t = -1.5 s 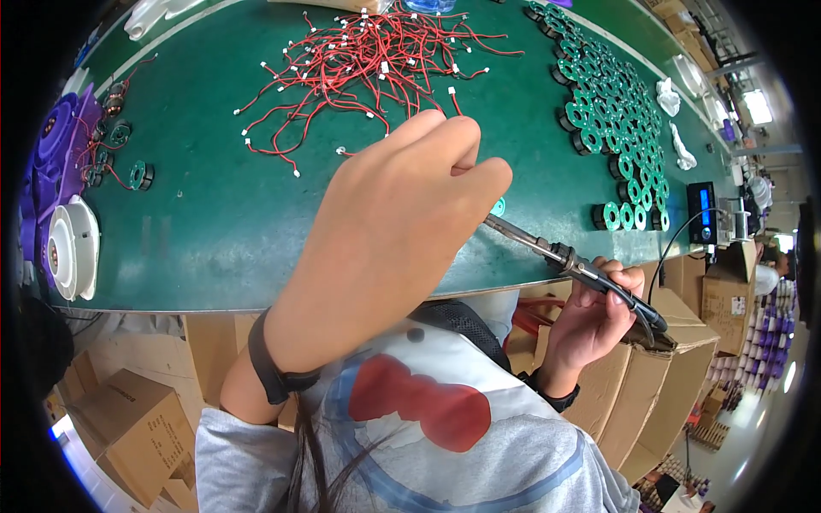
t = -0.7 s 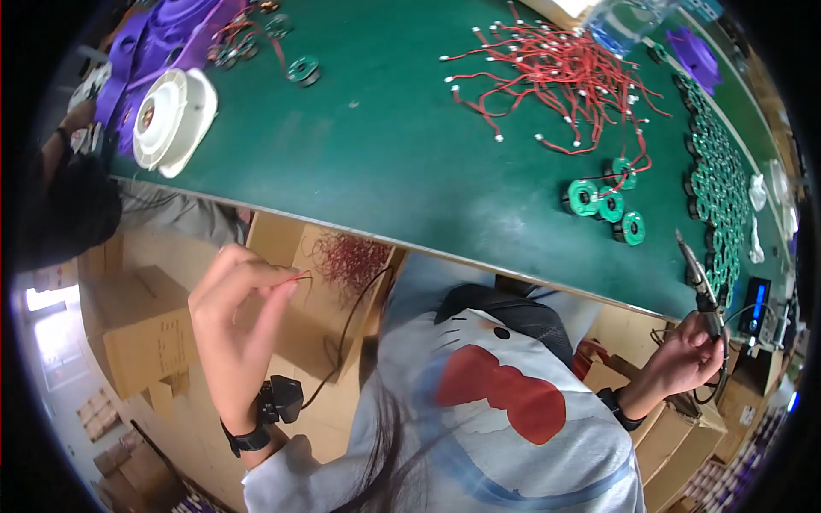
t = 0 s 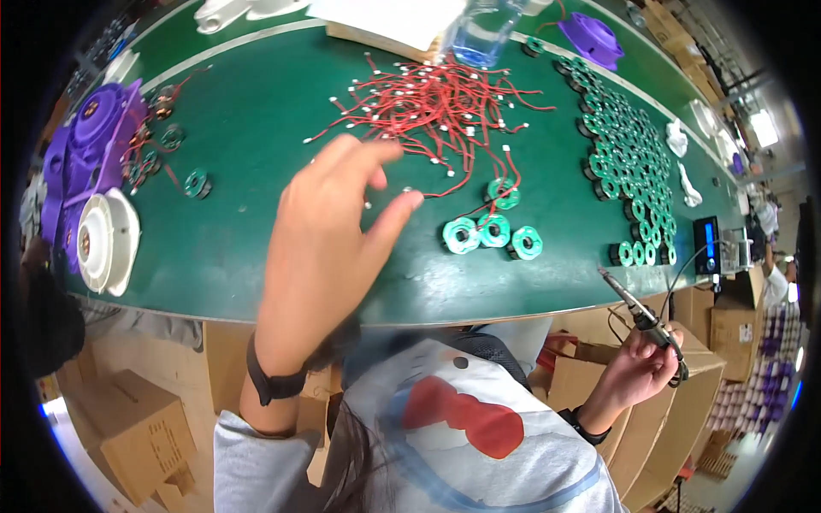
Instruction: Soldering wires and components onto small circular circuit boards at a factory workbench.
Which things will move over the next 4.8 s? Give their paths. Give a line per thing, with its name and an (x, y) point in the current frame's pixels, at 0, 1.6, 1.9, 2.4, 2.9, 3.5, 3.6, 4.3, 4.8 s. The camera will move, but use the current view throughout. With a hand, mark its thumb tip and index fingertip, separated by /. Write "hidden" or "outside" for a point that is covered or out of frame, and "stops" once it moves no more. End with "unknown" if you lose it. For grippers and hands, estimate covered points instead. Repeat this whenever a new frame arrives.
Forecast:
soldering iron: (644, 319) (634, 294) (631, 287) (621, 273) (622, 272) (622, 273) (623, 273) (622, 275) (642, 284)
left hand: (400, 199)/(397, 155) (581, 175)/(589, 171) (572, 178)/(578, 176) (580, 172)/(582, 170) stops
right hand: (671, 348)/(667, 342) (664, 322)/(663, 314) (663, 312)/(660, 306) (653, 295)/(652, 285) (652, 295)/(653, 284) (653, 296)/(653, 285) (653, 297)/(654, 286) (656, 299)/(654, 289) (670, 309)/(662, 311)

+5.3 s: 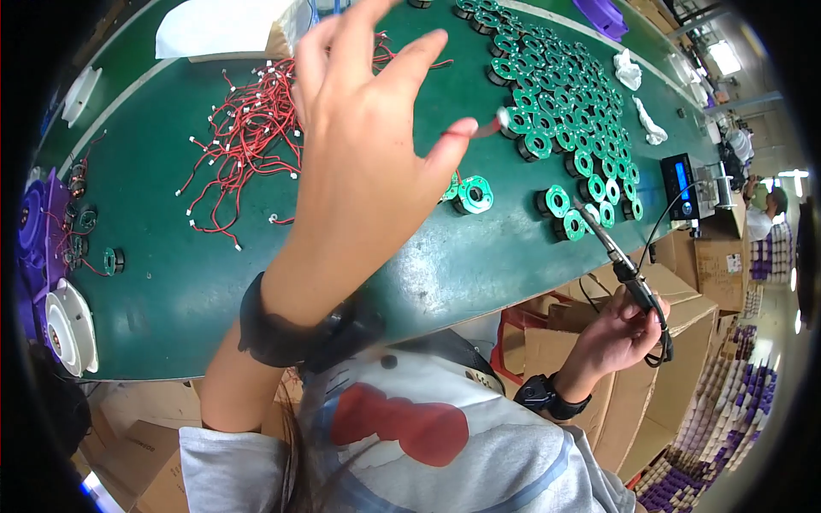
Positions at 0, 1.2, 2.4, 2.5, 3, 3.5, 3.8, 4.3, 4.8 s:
soldering iron: (623, 267) (669, 270) (598, 255) (595, 253) (596, 250) (612, 251) (599, 249) (593, 245) (600, 249)
round green circuit board: (473, 195) (473, 195) (473, 195) (473, 195) (473, 195) (500, 187) (495, 185) stops
left hand: (445, 109)/(450, 79) (494, 166)/(505, 168) (453, 114)/(466, 109) (452, 114)/(467, 105) (458, 114)/(472, 104) stops
right hand: (654, 315)/(645, 311) (694, 327)/(682, 321) (638, 284)/(636, 270) (633, 277)/(630, 265) (637, 273)/(632, 264) (645, 278)/(641, 269) (642, 278)/(638, 267) (632, 274)/(634, 262) (641, 275)/(636, 270)

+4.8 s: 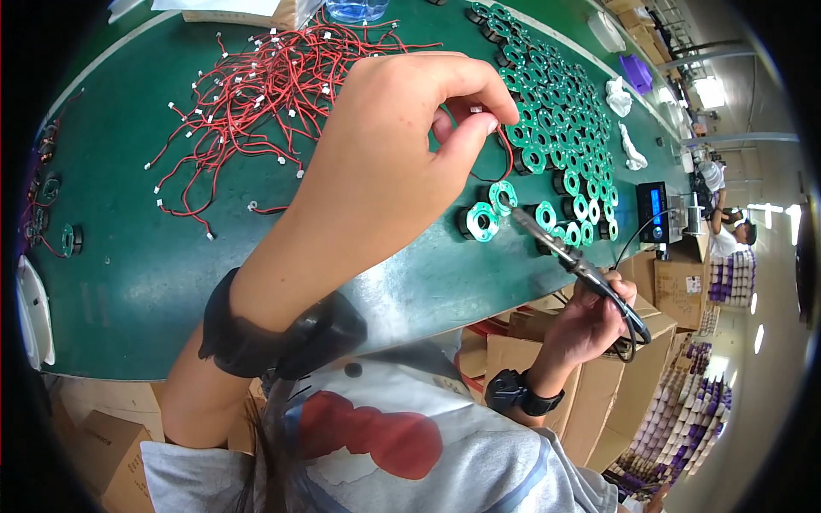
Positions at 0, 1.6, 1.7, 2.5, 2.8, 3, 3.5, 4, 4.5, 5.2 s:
soldering iron: (581, 267) (615, 280) (612, 281) (566, 253) (566, 252) (567, 253) (579, 256) (595, 271) (601, 272) (604, 315)
red and black wire with white connector: (504, 141) (469, 183) (467, 184) (464, 185) (465, 186) (465, 187) (464, 189) hidden hidden hidden
round green circuit board: (503, 198) (489, 189) stops
left hand: (478, 117)/(497, 114) (460, 180)/(453, 175) (454, 175)/(448, 170) (449, 175)/(441, 170) unknown
right hand: (619, 295)/(614, 289) (641, 316)/(633, 313) (639, 314)/(630, 313) (603, 281)/(605, 269) (602, 280)/(605, 270) (601, 281)/(604, 271) (614, 288)/(614, 277) (625, 304)/(623, 296) (630, 311)/(623, 301) (631, 346)/(621, 346)

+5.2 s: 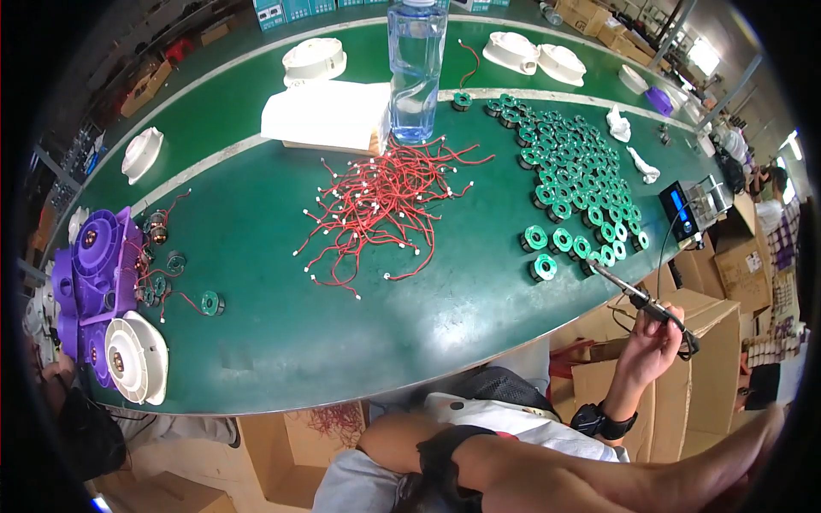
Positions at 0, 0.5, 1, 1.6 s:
soldering iron: (645, 304) (666, 306) (665, 314) (659, 315)
left hand: outside/(718, 459) (620, 370)/(610, 337) (515, 362)/(530, 309) (547, 296)/(559, 256)
right hand: (674, 320)/(667, 324) (689, 328)/(684, 322) (684, 333)/(682, 326) (677, 326)/(675, 321)

